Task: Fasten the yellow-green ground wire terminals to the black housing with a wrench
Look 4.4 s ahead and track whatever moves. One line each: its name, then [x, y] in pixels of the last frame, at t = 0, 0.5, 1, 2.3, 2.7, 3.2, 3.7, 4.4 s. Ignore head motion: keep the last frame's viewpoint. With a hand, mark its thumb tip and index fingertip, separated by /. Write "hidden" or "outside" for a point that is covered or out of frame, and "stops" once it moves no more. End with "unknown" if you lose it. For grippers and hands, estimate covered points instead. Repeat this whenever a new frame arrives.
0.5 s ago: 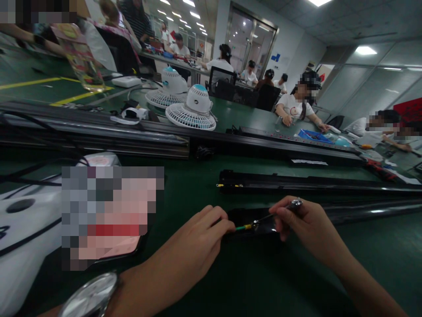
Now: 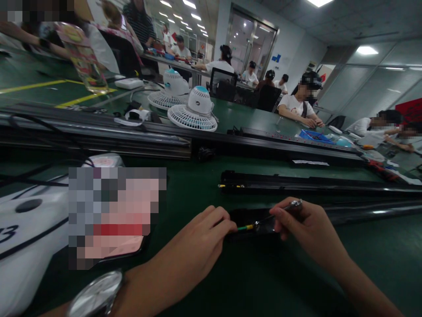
right hand: [273, 211]/[271, 217] [272, 213]/[269, 220] [276, 212]/[269, 212] [280, 203]/[286, 210] [275, 208]/[280, 212] [274, 211]/[278, 213] stops

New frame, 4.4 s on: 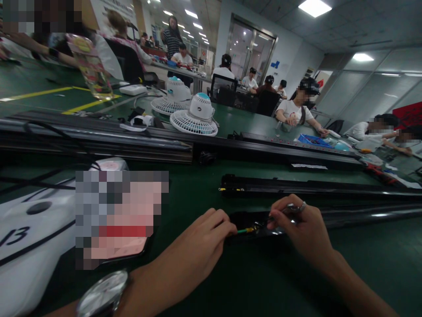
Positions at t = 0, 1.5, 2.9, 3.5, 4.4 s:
small silver wrench: [278, 216] [279, 214] [278, 217] [277, 216] [271, 211]
right hand: [272, 213]/[274, 215] [275, 211]/[274, 220] [271, 216]/[270, 221] [275, 215]/[270, 213] [274, 210]/[266, 204]

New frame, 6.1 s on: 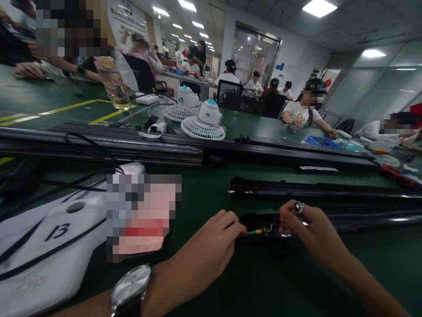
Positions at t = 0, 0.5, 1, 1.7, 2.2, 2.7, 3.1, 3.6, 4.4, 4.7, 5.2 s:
right hand: [281, 212]/[281, 226] [281, 215]/[281, 229] [283, 216]/[278, 225] [284, 214]/[277, 218] [286, 214]/[282, 222] [281, 220]/[276, 225] [282, 220]/[278, 227] [282, 221]/[278, 227] [285, 219]/[276, 221] [287, 216]/[279, 221] [285, 219]/[279, 225]

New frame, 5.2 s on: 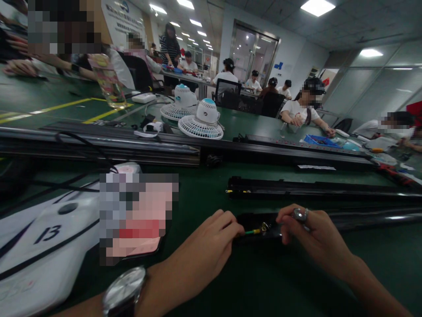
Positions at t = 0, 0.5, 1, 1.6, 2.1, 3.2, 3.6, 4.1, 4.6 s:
right hand: [283, 219]/[277, 225] [283, 218]/[274, 222] [283, 215]/[271, 213] [284, 218]/[277, 221] [285, 217]/[277, 221] [287, 214]/[281, 217] [283, 217]/[278, 220] stops

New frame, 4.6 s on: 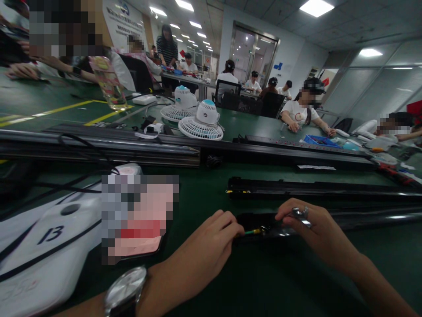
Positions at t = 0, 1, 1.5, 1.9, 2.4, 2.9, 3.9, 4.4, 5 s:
small silver wrench: [282, 221] [287, 217] [289, 217] [288, 214] [287, 220] [283, 222] [285, 223] [284, 219] [287, 218]
right hand: [285, 218]/[278, 223] [291, 212]/[290, 212] [291, 210]/[290, 209] [291, 210]/[291, 210] [287, 217]/[287, 217] [282, 220]/[283, 220] [282, 220]/[284, 221] [286, 214]/[284, 218] [290, 216]/[287, 218]

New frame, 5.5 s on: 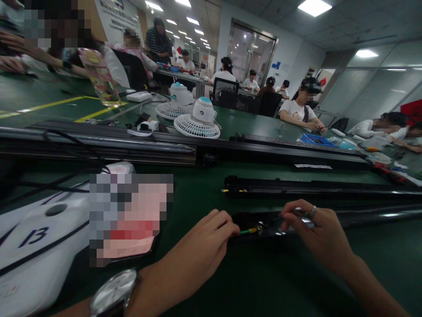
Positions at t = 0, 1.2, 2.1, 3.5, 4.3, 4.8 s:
right hand: [286, 215]/[282, 218] [285, 218]/[282, 220] [284, 216]/[281, 219] [275, 212]/[272, 217] [274, 207]/[273, 215] [272, 210]/[275, 216]

